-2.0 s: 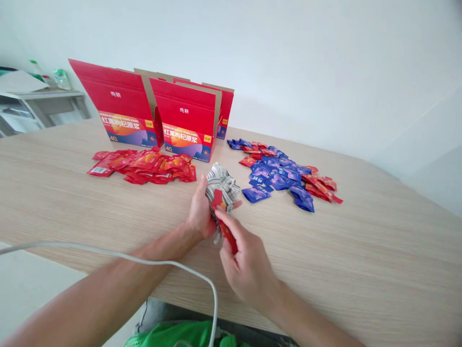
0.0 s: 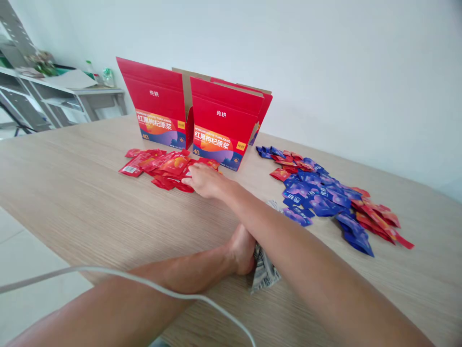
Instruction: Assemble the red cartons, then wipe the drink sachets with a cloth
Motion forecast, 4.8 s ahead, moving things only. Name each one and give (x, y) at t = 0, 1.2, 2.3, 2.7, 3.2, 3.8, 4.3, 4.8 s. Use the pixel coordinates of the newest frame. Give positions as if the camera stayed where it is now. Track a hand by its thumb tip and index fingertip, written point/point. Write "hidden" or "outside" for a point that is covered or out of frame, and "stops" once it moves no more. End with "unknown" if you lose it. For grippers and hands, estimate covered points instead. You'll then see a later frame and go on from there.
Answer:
grey striped cloth: (265, 265) (273, 242) (265, 206) (264, 236) (267, 205) (261, 213) (262, 238) (258, 267)
red drink sachet: hidden hidden (253, 235) (276, 207) (254, 216) (254, 241) (259, 181) (188, 165)
left hand: (268, 211)/(288, 222) (274, 209)/(289, 221) (242, 191)/(271, 199) (249, 193)/(276, 193) (247, 194)/(269, 194) (241, 194)/(268, 203) (252, 199)/(268, 205) (263, 203)/(273, 212)

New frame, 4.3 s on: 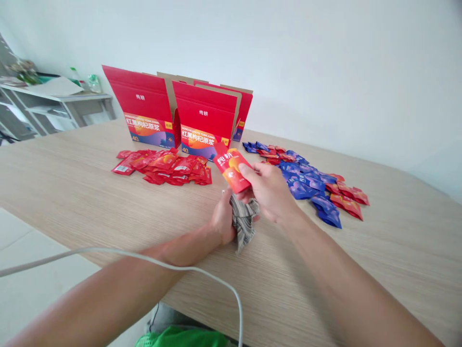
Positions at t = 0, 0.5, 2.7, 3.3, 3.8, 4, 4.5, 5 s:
grey striped cloth: (243, 220) (239, 243) (250, 215) (243, 230) (243, 194) (232, 195) (242, 245) (235, 198)
red drink sachet: (233, 169) (176, 162) hidden hidden hidden hidden hidden hidden
red drink sachet: hidden hidden (308, 200) (239, 186) (232, 207) (241, 217) (240, 197) (244, 217)
left hand: (233, 187)/(247, 191) (243, 190)/(251, 196) (258, 214)/(253, 194) (236, 190)/(253, 193) (225, 185)/(242, 187) (220, 180)/(242, 182) (232, 186)/(251, 184) (220, 182)/(245, 190)
right hand: (234, 162)/(238, 177) (179, 159)/(177, 159) (316, 198)/(311, 191) (241, 192)/(235, 185) (217, 220)/(227, 189) (236, 220)/(235, 176) (230, 198)/(234, 179) (237, 239)/(226, 194)

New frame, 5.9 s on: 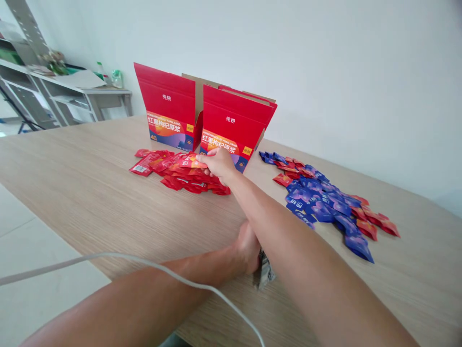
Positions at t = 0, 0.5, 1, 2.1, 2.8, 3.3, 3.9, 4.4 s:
grey striped cloth: (264, 269) (267, 258) (273, 247) (274, 247) (276, 248) (275, 246) (275, 240) (255, 208)
red drink sachet: hidden hidden (387, 218) (403, 237) (418, 276) (441, 292) (342, 226) (261, 211)
red drink sachet: hidden hidden hidden (373, 227) (371, 259) stops
red drink sachet: hidden hidden hidden (376, 240) (390, 293) stops
left hand: (267, 213)/(282, 222) (267, 213)/(285, 221) (272, 217)/(281, 223) (276, 217)/(285, 227) (280, 217)/(290, 222) (278, 217)/(289, 221) (270, 213)/(289, 218) (254, 201)/(274, 204)
right hand: (191, 155)/(202, 157) (225, 159)/(232, 168) (378, 219)/(391, 216) (361, 221)/(360, 218) (400, 275)/(398, 260) (441, 303)/(424, 282) (352, 243)/(334, 215) (246, 224)/(258, 200)

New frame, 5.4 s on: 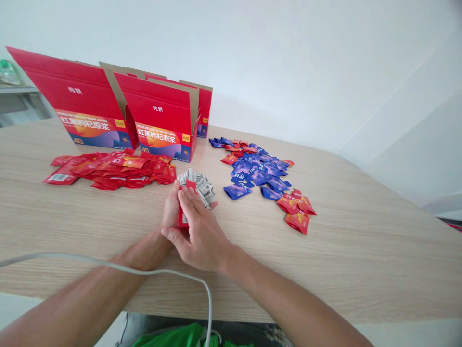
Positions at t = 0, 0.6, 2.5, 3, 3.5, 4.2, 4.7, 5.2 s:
grey striped cloth: (199, 188) (198, 217) hidden (207, 207) (206, 206) (208, 206) (209, 207) (199, 186)
red drink sachet: (185, 206) (195, 180) (105, 162) (111, 159) stops
red drink sachet: (305, 205) (305, 205) (305, 205) (305, 205) (305, 205) (313, 196) (224, 167) (194, 195)
left hand: (180, 180)/(191, 188) (186, 178)/(205, 171) unknown
right hand: (161, 232)/(174, 192) (198, 189)/(194, 174) (109, 160)/(104, 161) unknown

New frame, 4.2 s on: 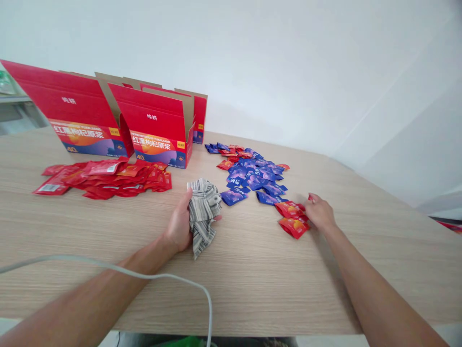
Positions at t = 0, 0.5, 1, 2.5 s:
grey striped cloth: (203, 213) (204, 214) (194, 194) (190, 192)
red drink sachet: (309, 200) (218, 174) (188, 203) (192, 193)
left hand: (192, 190)/(210, 190) (195, 190)/(214, 187) (184, 187)/(202, 185) (179, 187)/(204, 185)
right hand: (306, 199)/(305, 193) (213, 182)/(212, 165) (175, 213)/(183, 191) (182, 207)/(188, 188)

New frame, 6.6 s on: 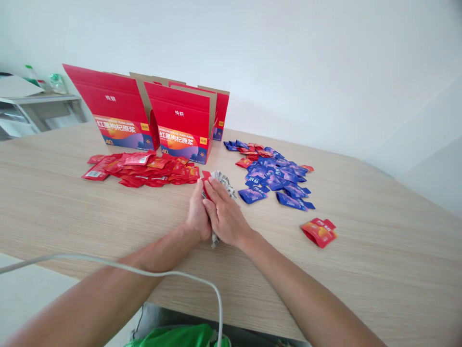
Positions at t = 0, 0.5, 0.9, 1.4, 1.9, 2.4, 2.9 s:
grey striped cloth: (222, 186) (214, 192) (226, 218) (225, 228) (230, 218) (231, 218) (229, 212)
red drink sachet: (206, 183) (210, 222) (219, 170) (191, 168) (195, 169) stops
red drink sachet: (319, 232) (319, 232) (319, 232) (319, 232) (319, 232) (321, 217) (252, 175)
left hand: (202, 181)/(223, 179) (196, 180)/(219, 181) (216, 187)/(237, 191) (218, 188)/(240, 194) (224, 189)/(246, 197) (223, 189)/(246, 195) (217, 186)/(240, 188)
right hand: (205, 200)/(204, 182) (200, 235)/(197, 205) (225, 161)/(230, 172) (189, 166)/(195, 168) (271, 193)/(273, 188) (316, 232)/(305, 217) (252, 193)/(244, 172)

